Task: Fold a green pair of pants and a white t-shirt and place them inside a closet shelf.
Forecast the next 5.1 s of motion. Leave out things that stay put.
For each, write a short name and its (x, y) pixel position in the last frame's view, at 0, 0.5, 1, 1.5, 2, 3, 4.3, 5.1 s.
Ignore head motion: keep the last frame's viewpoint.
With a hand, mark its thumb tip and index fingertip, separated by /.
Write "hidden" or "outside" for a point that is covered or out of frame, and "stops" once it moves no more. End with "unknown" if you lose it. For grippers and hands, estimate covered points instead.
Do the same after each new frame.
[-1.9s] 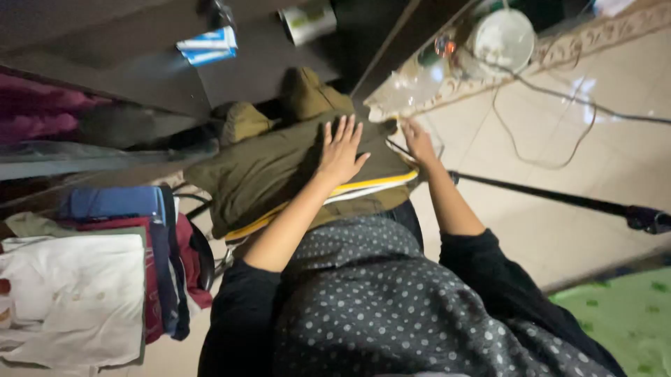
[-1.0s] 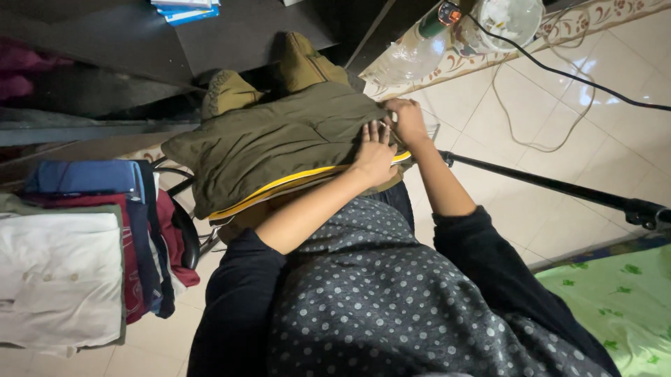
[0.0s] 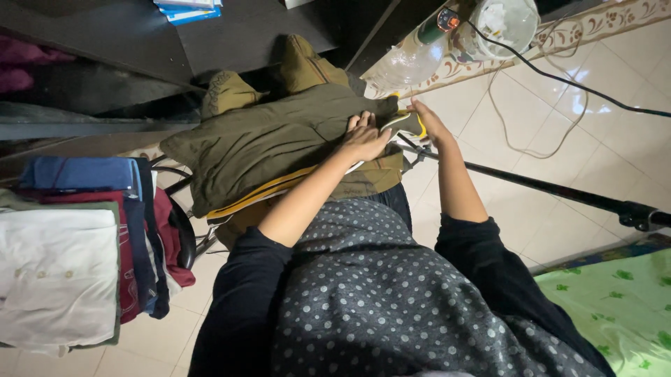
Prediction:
olive green shorts with yellow and white stripes: (294, 145) (292, 142) (292, 143) (288, 144) (274, 144) (228, 148) (262, 133) (251, 141)
left hand: (389, 132)/(379, 130) (395, 156)/(386, 142) (401, 107)/(375, 96) (384, 110)/(367, 87) (353, 112)/(340, 82) (190, 174)/(165, 154) (226, 155)/(207, 140) (249, 199)/(236, 169)
right hand: (415, 97)/(405, 106) (384, 108)/(394, 102) (393, 106)/(397, 101) (392, 128)/(403, 96) (371, 80)/(359, 39) (223, 107)/(225, 99) (305, 116)/(297, 83) (325, 168)/(312, 147)

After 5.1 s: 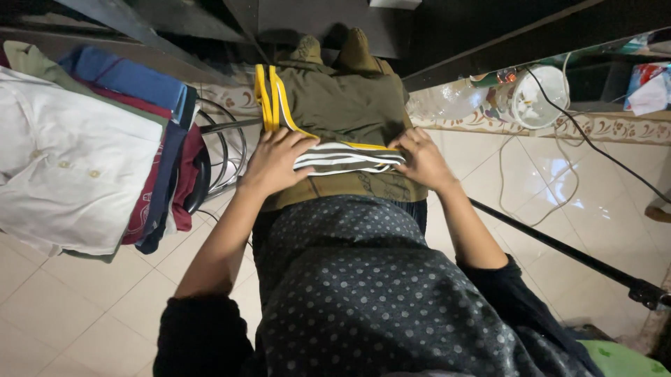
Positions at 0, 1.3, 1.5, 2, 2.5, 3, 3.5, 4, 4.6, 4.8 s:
left hand: (311, 170)/(314, 138) (294, 70)/(284, 70) (287, 65)/(279, 67) (297, 60)/(285, 65) (288, 64)/(276, 51) (325, 105)/(315, 76) (304, 99)/(285, 66) (294, 117)/(281, 89) (317, 96)/(308, 68) (302, 97)/(275, 69)
right hand: (389, 171)/(389, 147) (367, 73)/(371, 71) (377, 63)/(380, 70) (380, 67)/(383, 73) (387, 68)/(387, 66) (348, 103)/(347, 78) (375, 100)/(380, 69) (388, 117)/(385, 94) (336, 104)/(334, 79) (376, 97)/(373, 73)

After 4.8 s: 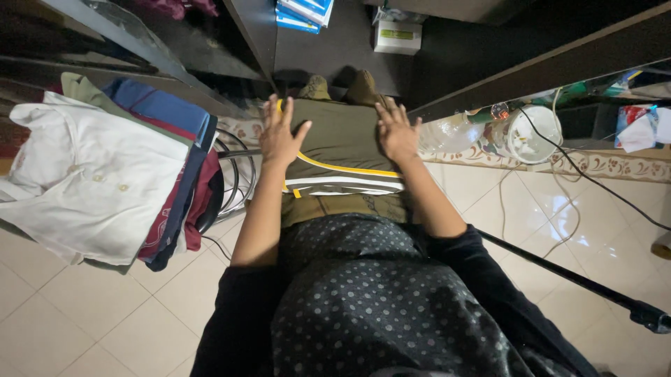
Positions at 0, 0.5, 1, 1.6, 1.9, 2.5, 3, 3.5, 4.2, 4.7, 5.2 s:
olive green shorts with yellow and white stripes: (339, 141) (338, 140) (343, 132) (351, 139) (344, 142) (349, 140) (353, 139) (350, 138) (354, 145) (353, 153) (355, 152)
left hand: (311, 122)/(287, 96) (290, 127)/(256, 119) (269, 127)/(264, 109) (307, 121)/(308, 89) (313, 102)/(300, 101) (331, 121)/(294, 88) (350, 129)/(338, 100) (352, 145)/(338, 111) (353, 170)/(346, 141) (308, 144)/(297, 136) (333, 145)/(313, 138)
right hand: (381, 124)/(378, 102) (295, 195)/(292, 150) (314, 163)/(319, 131) (409, 126)/(400, 116) (386, 132)/(396, 117) (390, 128)/(423, 99) (368, 127)/(375, 104) (359, 149)/(363, 122) (360, 176)/(363, 150) (409, 163)/(420, 156) (397, 149)/(406, 147)

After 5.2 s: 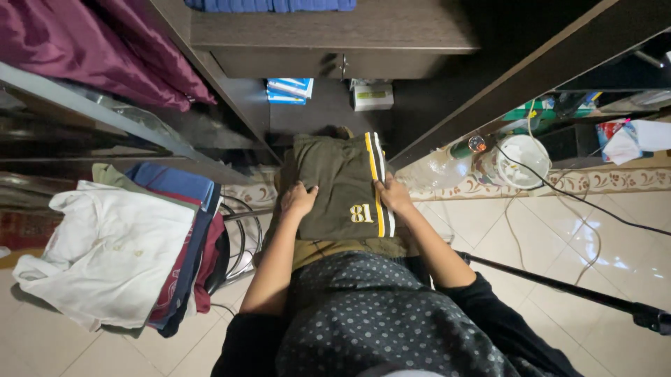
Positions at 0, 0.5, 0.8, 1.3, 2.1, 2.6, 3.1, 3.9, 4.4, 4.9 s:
olive green shorts with yellow and white stripes: (339, 188) (344, 186) (352, 165) (371, 149) (402, 61) outside outside outside outside outside
left hand: (317, 186)/(299, 183) (326, 179)/(310, 170) (332, 171)/(316, 158) (350, 158)/(336, 134) (387, 52)/(381, 20) outside outside outside outside (407, 19)/outside
right hand: (375, 180)/(385, 177) (377, 176)/(379, 168) (391, 170)/(393, 152) (417, 167)/(426, 138) (463, 67)/(485, 30) outside outside outside outside (440, 19)/outside

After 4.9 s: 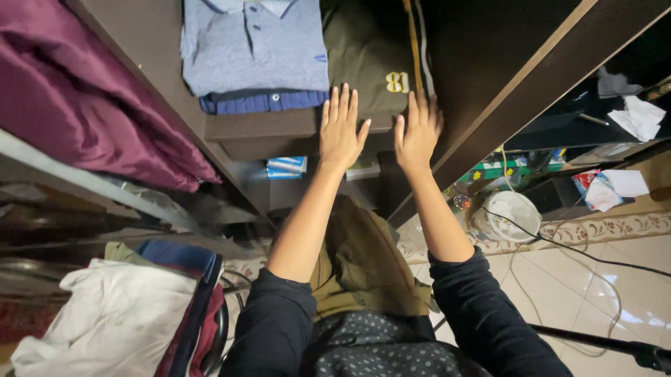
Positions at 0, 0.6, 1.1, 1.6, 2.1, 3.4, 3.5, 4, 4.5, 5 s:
white polo t-shirt: (115, 319) (115, 319) (115, 319) (132, 353) (141, 348) (234, 249) (253, 243) (314, 230) (327, 239) (340, 239)
left hand: (369, 120)/(353, 89) (277, 193)/(256, 170) (90, 350)/(55, 349) outside outside (136, 326)/(115, 314) (152, 308)/(139, 297) (270, 263)/(254, 238) (298, 274)/(269, 241) (284, 259)/(287, 240)
right hand: (398, 117)/(413, 91) (293, 180)/(298, 148) (149, 283)/(120, 263) outside/(88, 352) outside/(116, 343) (187, 261)/(178, 257) (214, 254)/(205, 248) (283, 302)/(284, 233) (320, 270)/(315, 253) (356, 250)/(348, 221)

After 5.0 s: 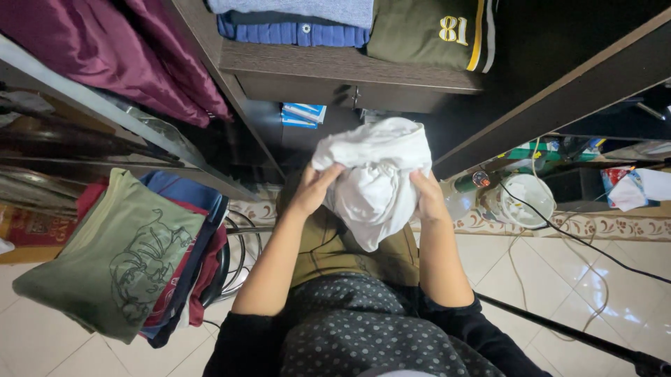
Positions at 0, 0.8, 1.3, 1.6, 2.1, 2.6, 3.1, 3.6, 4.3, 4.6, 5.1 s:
white polo t-shirt: (373, 178) (369, 166) (386, 162) (373, 163) (438, 165) (529, 182) (349, 210) (316, 206) (314, 202) (323, 201) (323, 198)
left hand: (340, 167)/(343, 152) (318, 146)/(310, 133) (310, 159)/(301, 133) (298, 142)/(310, 130) (373, 213)/(376, 213) (411, 271)/(421, 265) (302, 225)/(301, 208) (242, 239)/(248, 232) (254, 237)/(239, 221) (309, 210)/(304, 189) (324, 249)/(322, 241)
right hand: (413, 170)/(405, 146) (421, 156)/(407, 147) (439, 164)/(444, 133) (445, 152)/(447, 136) (500, 154)/(491, 133) (491, 141)/(492, 127) (395, 141)/(392, 137) (328, 121)/(323, 126) (349, 193)/(344, 181) (361, 196)/(360, 183) (374, 251)/(374, 231)

